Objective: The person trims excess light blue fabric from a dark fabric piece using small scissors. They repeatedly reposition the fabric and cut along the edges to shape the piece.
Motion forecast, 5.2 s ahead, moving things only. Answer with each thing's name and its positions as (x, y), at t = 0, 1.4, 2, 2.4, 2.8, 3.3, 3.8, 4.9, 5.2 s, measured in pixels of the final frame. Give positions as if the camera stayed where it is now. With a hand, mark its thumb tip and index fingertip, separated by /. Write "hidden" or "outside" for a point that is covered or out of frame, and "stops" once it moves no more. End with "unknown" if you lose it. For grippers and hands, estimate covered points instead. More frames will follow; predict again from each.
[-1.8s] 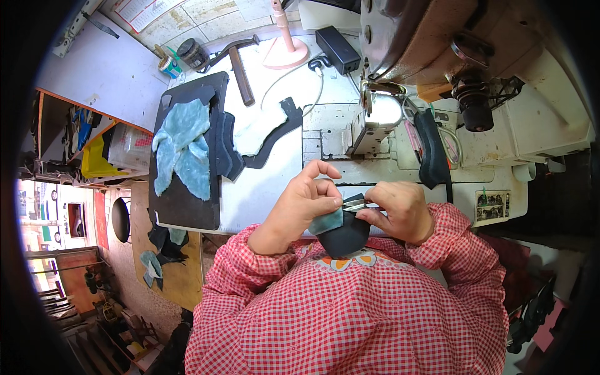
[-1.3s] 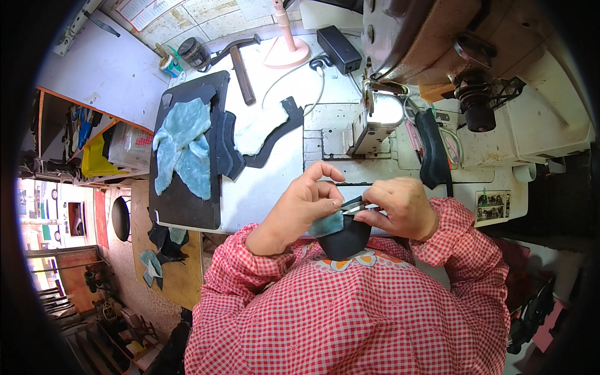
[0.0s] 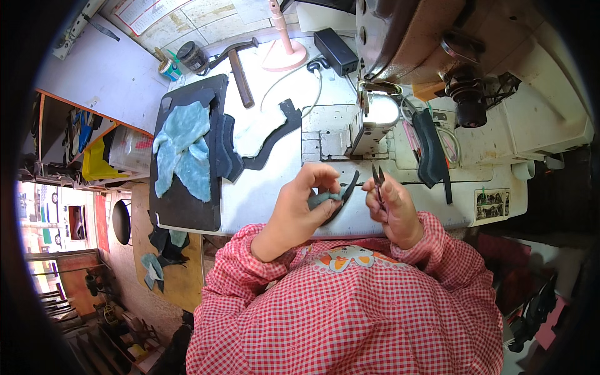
dark fabric piece with light blue lining: (333, 201) (320, 169) (310, 170) (308, 175) (308, 174) (313, 174) (310, 177) (321, 185) (319, 188)
small thread scissors: (380, 187) (340, 196) (337, 187) (343, 184) (338, 191) (351, 189) (332, 195) (338, 190) (337, 195)
left hand: (337, 206)/(337, 178) (318, 191)/(319, 192) (314, 190)/(320, 189) (314, 190)/(317, 190) (316, 192)/(317, 192) (321, 196)/(320, 193) (325, 202)/(323, 195) (311, 203)/(313, 200) (311, 205)/(316, 201)
right hand: (380, 182)/(364, 187) (334, 209)/(337, 178) (339, 198)/(338, 173) (337, 194)/(335, 175) (338, 198)/(338, 176) (339, 195)/(342, 181) (334, 199)/(333, 188) (334, 201)/(346, 184) (333, 206)/(347, 192)

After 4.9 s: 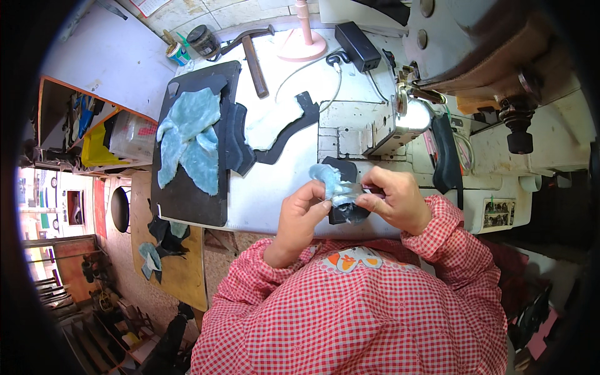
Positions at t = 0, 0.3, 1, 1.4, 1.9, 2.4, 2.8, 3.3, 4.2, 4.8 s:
dark fabric piece with light blue lining: (339, 186) (338, 188) (344, 192) (355, 197) (351, 198) (344, 185) (341, 185) stops
small thread scissors: (358, 191) (356, 196) (364, 192) (379, 180) (379, 171) (363, 195) stops
left hand: (328, 203)/(331, 200) (328, 206)/(334, 201) (328, 205)/(332, 201) (334, 203)/(333, 193) (338, 196)/(339, 199) (324, 187)/(330, 192) (326, 188)/(334, 188) (325, 188)/(332, 190) stops
right hand: (353, 203)/(366, 186) (352, 208)/(366, 194) (351, 208)/(365, 195) (358, 191)/(353, 185) (365, 179)/(371, 162) (358, 206)/(365, 186) (356, 203)/(363, 185) stops

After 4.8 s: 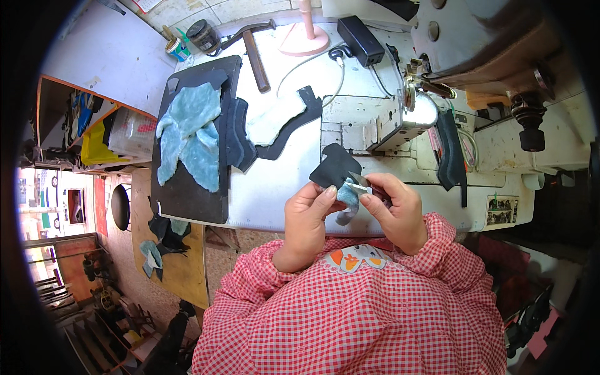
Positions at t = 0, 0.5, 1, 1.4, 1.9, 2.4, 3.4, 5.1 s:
small thread scissors: (367, 187) (368, 187) (373, 174) (388, 175) (371, 190) (359, 196) (384, 181) (369, 183)
left hand: (328, 189)/(337, 182) (344, 199)/(349, 191) (338, 192)/(339, 185) (338, 194)/(339, 180) (334, 183)/(343, 175) (335, 180)/(347, 175) (352, 212)/(366, 202) (331, 179)/(336, 163)
right hand: (361, 198)/(366, 181) (352, 197)/(357, 185) (355, 183)/(357, 184) (368, 169)/(375, 170) (367, 202)/(379, 183) (362, 206)/(372, 190) (381, 186)/(365, 181) (368, 192)/(374, 169)

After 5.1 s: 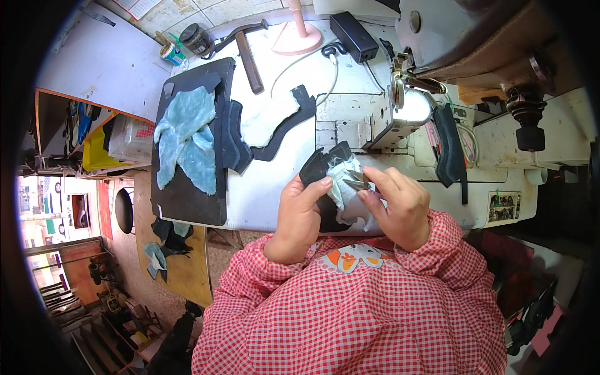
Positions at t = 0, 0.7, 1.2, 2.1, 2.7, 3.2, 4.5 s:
dark fabric piece with light blue lining: (337, 186) (344, 189) (354, 195) (359, 204) stops
small thread scissors: (363, 183) (382, 177) (374, 163) (376, 166) (373, 180) (373, 167) (361, 199)
left hand: (325, 180)/(330, 163) (328, 181)/(332, 164) (330, 186)/(318, 170) (335, 197)/(338, 193) (341, 199)/(340, 195) (336, 200)/(340, 198) (333, 199)/(339, 198)
right hand: (363, 192)/(368, 168) (365, 184)/(365, 165) (360, 182)/(349, 175) (361, 185)/(352, 181) (356, 194)/(352, 191) (359, 186)/(348, 182) (366, 209)/(379, 202)

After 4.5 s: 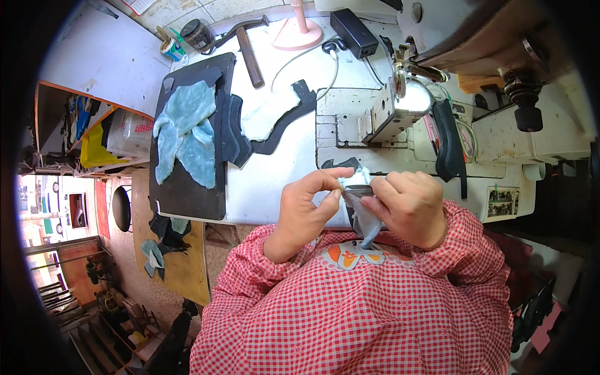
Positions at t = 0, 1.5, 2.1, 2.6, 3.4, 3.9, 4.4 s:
dark fabric piece with light blue lining: (356, 199) (334, 170) (331, 177) (331, 177) (338, 183) stops
small thread scissors: (362, 190) (339, 228) (360, 185) (359, 184) (360, 182) (361, 186) (359, 186)
left hand: (335, 191)/(340, 189) (317, 177)/(334, 172) (321, 180)/(333, 178) (323, 181)/(334, 179) (333, 185)/(343, 183) (329, 182)/(339, 178) (333, 186)/(342, 183)
right hand: (368, 200)/(381, 193) (348, 216)/(339, 198) (354, 197)/(366, 179) (354, 196)/(366, 177) (353, 195)/(361, 178) (358, 198)/(369, 179) (355, 198)/(366, 180)

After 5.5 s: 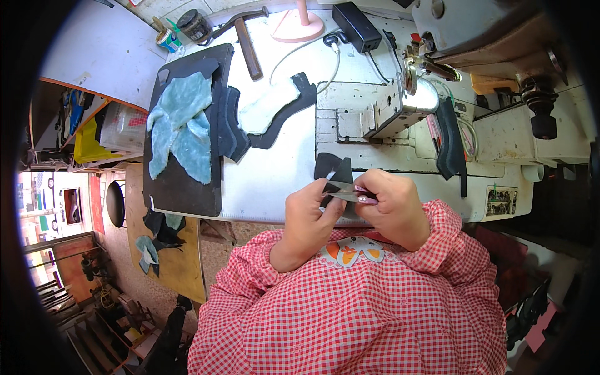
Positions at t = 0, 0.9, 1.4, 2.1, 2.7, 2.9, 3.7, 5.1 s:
small thread scissors: (352, 192) (361, 186) (373, 179) (355, 193) (367, 182) (364, 188) (369, 183) (375, 176)
left hand: (339, 196)/(343, 187) (327, 180)/(339, 176) (336, 184)/(346, 180) (339, 192)/(345, 187) (330, 179)/(343, 177) (329, 179)/(343, 177) (333, 183)/(345, 180) (339, 185)/(349, 181)
right hand: (356, 200)/(359, 189) (363, 197)/(371, 179) (361, 189)/(364, 174) (357, 201)/(357, 190) (363, 195)/(373, 176) (362, 200)/(372, 181) (361, 195)/(371, 180) (368, 181)/(376, 172)

